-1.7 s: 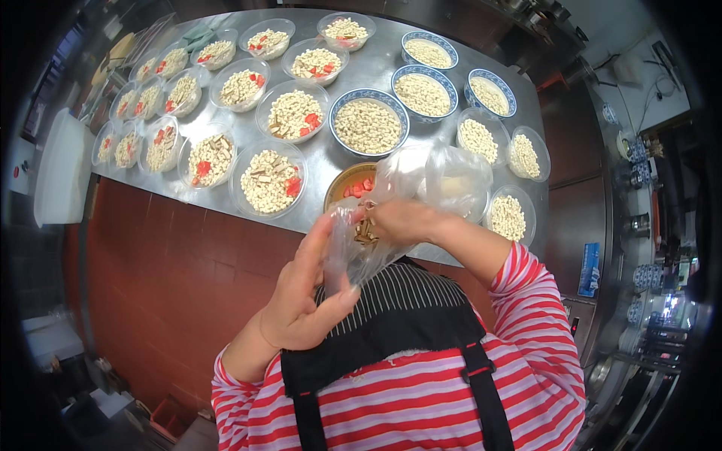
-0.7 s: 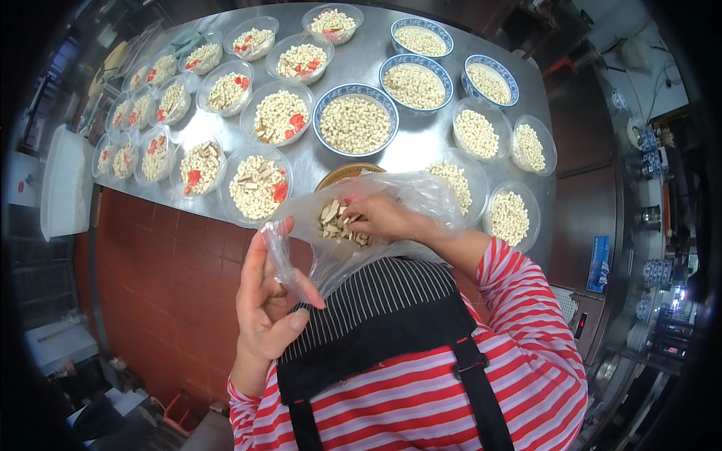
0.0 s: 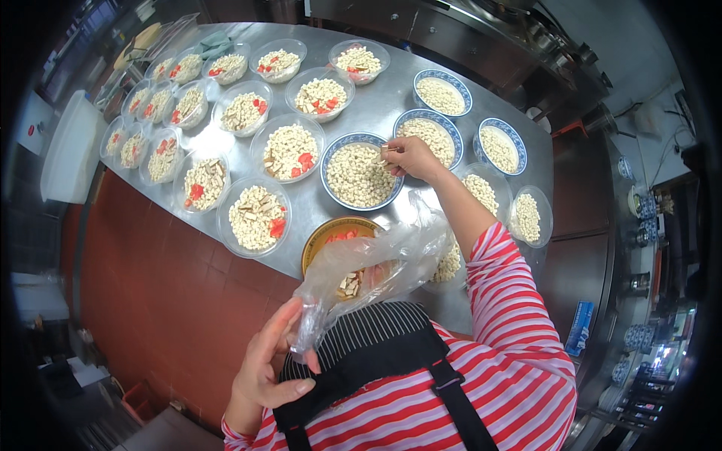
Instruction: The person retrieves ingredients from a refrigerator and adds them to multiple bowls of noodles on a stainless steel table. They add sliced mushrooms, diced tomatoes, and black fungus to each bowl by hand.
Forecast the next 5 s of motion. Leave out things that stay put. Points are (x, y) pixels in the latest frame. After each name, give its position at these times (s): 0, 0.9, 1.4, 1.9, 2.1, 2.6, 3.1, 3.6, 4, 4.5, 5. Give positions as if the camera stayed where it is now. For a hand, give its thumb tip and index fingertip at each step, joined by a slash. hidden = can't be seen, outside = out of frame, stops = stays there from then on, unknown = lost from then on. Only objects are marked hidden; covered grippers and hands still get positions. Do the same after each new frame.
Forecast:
clear plastic bag of brown-edged slices: (361, 274) (370, 267) (374, 260) (369, 273) (392, 266) (418, 245) (415, 229) (401, 211) stops
handful of brown-edged slices: (389, 158) (422, 137) (425, 149) (417, 144) stops
handful of brown-edged slices: hidden hidden hidden hidden hidden (329, 268) (457, 128) (449, 92) stops
left hand: (313, 385)/(292, 296) (317, 391)/(297, 298) (323, 387)/(287, 286) (334, 406)/(285, 279) (341, 401)/(287, 274) (368, 367)/(307, 245) (338, 323)/(295, 223) (336, 283)/(297, 209) (336, 277)/(295, 209) stops
right hand: (384, 152)/(382, 153) (418, 127)/(415, 130) (430, 126)/(429, 130) (335, 289)/(324, 268) (336, 273)/(331, 263) (327, 256)/(323, 252) (457, 129)/(439, 124) (444, 90)/(444, 89) (458, 79)/(457, 82) (466, 77)/(464, 83) (470, 80)/(465, 78)

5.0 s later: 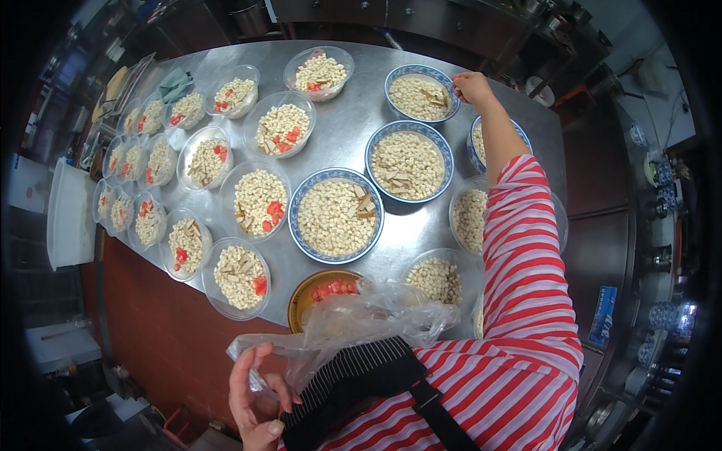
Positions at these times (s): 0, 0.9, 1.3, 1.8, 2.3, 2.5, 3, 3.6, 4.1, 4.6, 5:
clear plastic bag of brown-edged slices: (347, 325) (347, 354) (321, 393) (301, 440) (344, 429) (359, 418) (353, 417) (349, 387) (360, 358) (357, 346) (361, 348)
handful of brown-edged slices: hidden hidden hidden hidden hidden hidden hidden (372, 325) (507, 154) stops
left hand: (280, 421)/(245, 343) (279, 446)/(242, 361) outside/(245, 377) outside/(247, 414) outside/(247, 409) outside/(258, 405) outside/(255, 407) outside/(238, 366) (272, 444)/(241, 350) (271, 436)/(236, 344) (276, 440)/(239, 347)
right hand: (455, 81)/(449, 79) (402, 156)/(391, 156) (334, 388)/(326, 382) (324, 339)/(309, 328) (315, 338)/(310, 325) (318, 355)/(312, 336) (310, 337)/(307, 328) (378, 342)/(362, 326) (502, 149)/(503, 146) stops

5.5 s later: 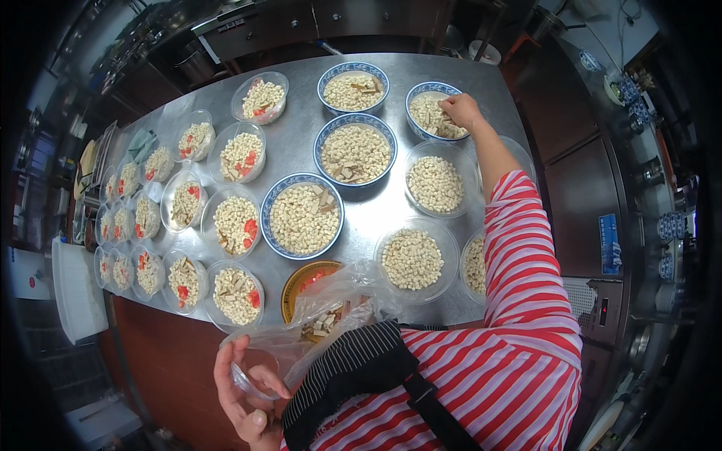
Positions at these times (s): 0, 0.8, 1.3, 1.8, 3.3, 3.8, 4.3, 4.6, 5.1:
clear plastic bag of brown-edged slices: (325, 316) (276, 378) (323, 337) (269, 323) (257, 306) (268, 310) (274, 306) (274, 300) (277, 310)
handful of diced tomatoes: hidden hidden hidden hidden (333, 301) (331, 300) (454, 123) (460, 124) (459, 128)
left hand: (258, 412)/(226, 338) (264, 450)/(224, 372) (256, 405)/(226, 365) (301, 338)/(306, 324) (244, 315)/(247, 302) (261, 328)/(253, 310) (266, 326)/(255, 306) (267, 321)/(255, 302) (270, 332)/(256, 313)
right hand: (440, 103)/(442, 108) (307, 351)/(298, 345) (387, 351)/(385, 303) (304, 356)/(303, 336) (341, 323)/(337, 305) (329, 308)/(331, 309) (443, 118)/(442, 115) (456, 116)/(456, 116) (463, 117)/(459, 117)

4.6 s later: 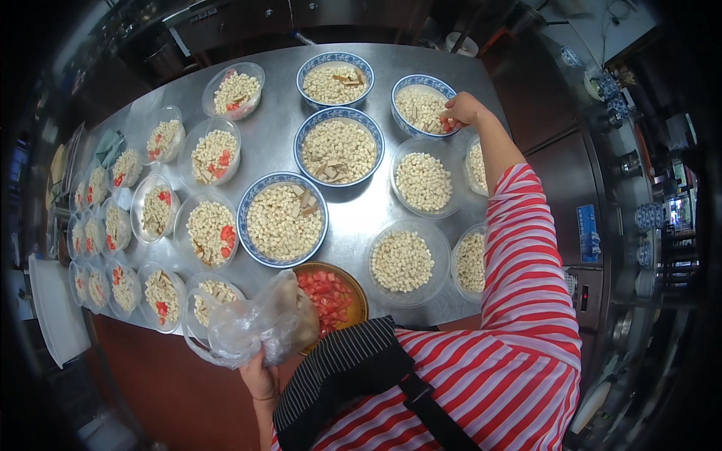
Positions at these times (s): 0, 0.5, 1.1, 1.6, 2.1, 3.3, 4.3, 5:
clear plastic bag of brown-edged slices: (265, 324) (269, 334) (260, 336) (259, 344) (259, 340) (264, 343) (257, 352) (257, 352)
handful of diced tomatoes: (448, 123) (446, 127) (444, 138) stops
handful of diced tomatoes: hidden hidden hidden (319, 296) (323, 302) (371, 170) stops
handful of diced tomatoes: hidden hidden hidden hidden hidden hidden (333, 307) (316, 235)
left hand: (261, 347)/(244, 328) (265, 358)/(247, 339) (249, 358)/(246, 341) (256, 365)/(247, 345) (257, 362)/(247, 342) (259, 366)/(252, 348) (254, 372)/(258, 351) (255, 373)/(254, 352)
right hand: (445, 114)/(444, 115) (451, 115)/(446, 115) (390, 177)/(385, 181) (332, 316)/(319, 296) (330, 320)/(330, 317) (366, 161)/(365, 164) (329, 324)/(328, 320) (317, 249)/(305, 241)

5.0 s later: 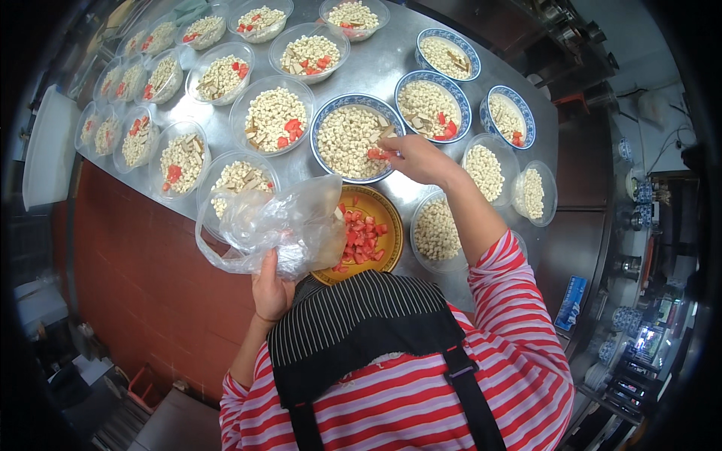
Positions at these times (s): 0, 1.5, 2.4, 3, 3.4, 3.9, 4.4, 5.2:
clear plastic bag of brown-edged slices: (282, 229) (281, 232) (284, 226) (291, 224) (292, 223) (291, 230) (346, 231) (347, 258)
yellow bowl of diced tomatoes: (353, 235) (353, 235) (353, 235) (353, 235) (353, 235) (353, 235) (353, 235) (361, 262)
handful of diced tomatoes: hidden hidden (351, 226) (459, 81) (458, 64) stops
left hand: (269, 252)/(277, 229) (264, 253)/(279, 231) (266, 249)/(284, 227) (274, 250)/(291, 232) (276, 257)/(286, 237) (276, 263)/(289, 245) (327, 269)/(330, 254) (334, 284)/(335, 247)
right hand: (394, 156)/(382, 145) (369, 207)/(373, 205) (354, 239)/(352, 231) (456, 69)/(452, 68) (466, 54)/(460, 49) (477, 47)/(472, 50) (455, 216)/(450, 214) (373, 298)/(363, 283)

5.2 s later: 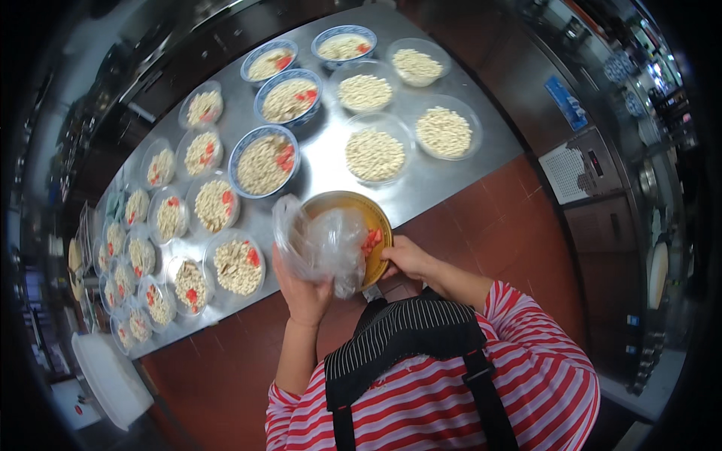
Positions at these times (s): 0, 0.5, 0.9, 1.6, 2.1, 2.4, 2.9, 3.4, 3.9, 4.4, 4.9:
clear plastic bag of brown-edged slices: (324, 245) (552, 213) (578, 185) (584, 104) (550, 56) (530, 50) (519, 43) (487, 33) (467, 32) (467, 31) hidden
yellow bowl of diced tomatoes: (344, 239) (537, 215) (570, 181) (579, 102) (543, 54) (524, 50) (513, 43) (482, 32) (464, 31) (466, 31) hidden
stainless steel refrigerator door: hidden (454, 17) (454, 17) (454, 17) (454, 17) (454, 17) (460, 21) (425, 9) (416, 13) (410, 10) outside
left hand: (327, 268)/(294, 243) (561, 243)/(562, 207) (586, 177)/(584, 150) (551, 69)/(540, 60) (516, 26)/(507, 19) (502, 16)/(493, 7) (494, 15)/(485, 5) outside outside outside outside
right hand: (379, 254)/(365, 252) (546, 238)/(536, 237) (587, 203)/(580, 202) (591, 115)/(586, 114) (558, 62)/(554, 63) (540, 58)/(537, 59) (529, 49)/(526, 50) (494, 38)/(491, 40) (467, 38)/(464, 37) (463, 39)/(464, 41) (512, 28)/(512, 31)

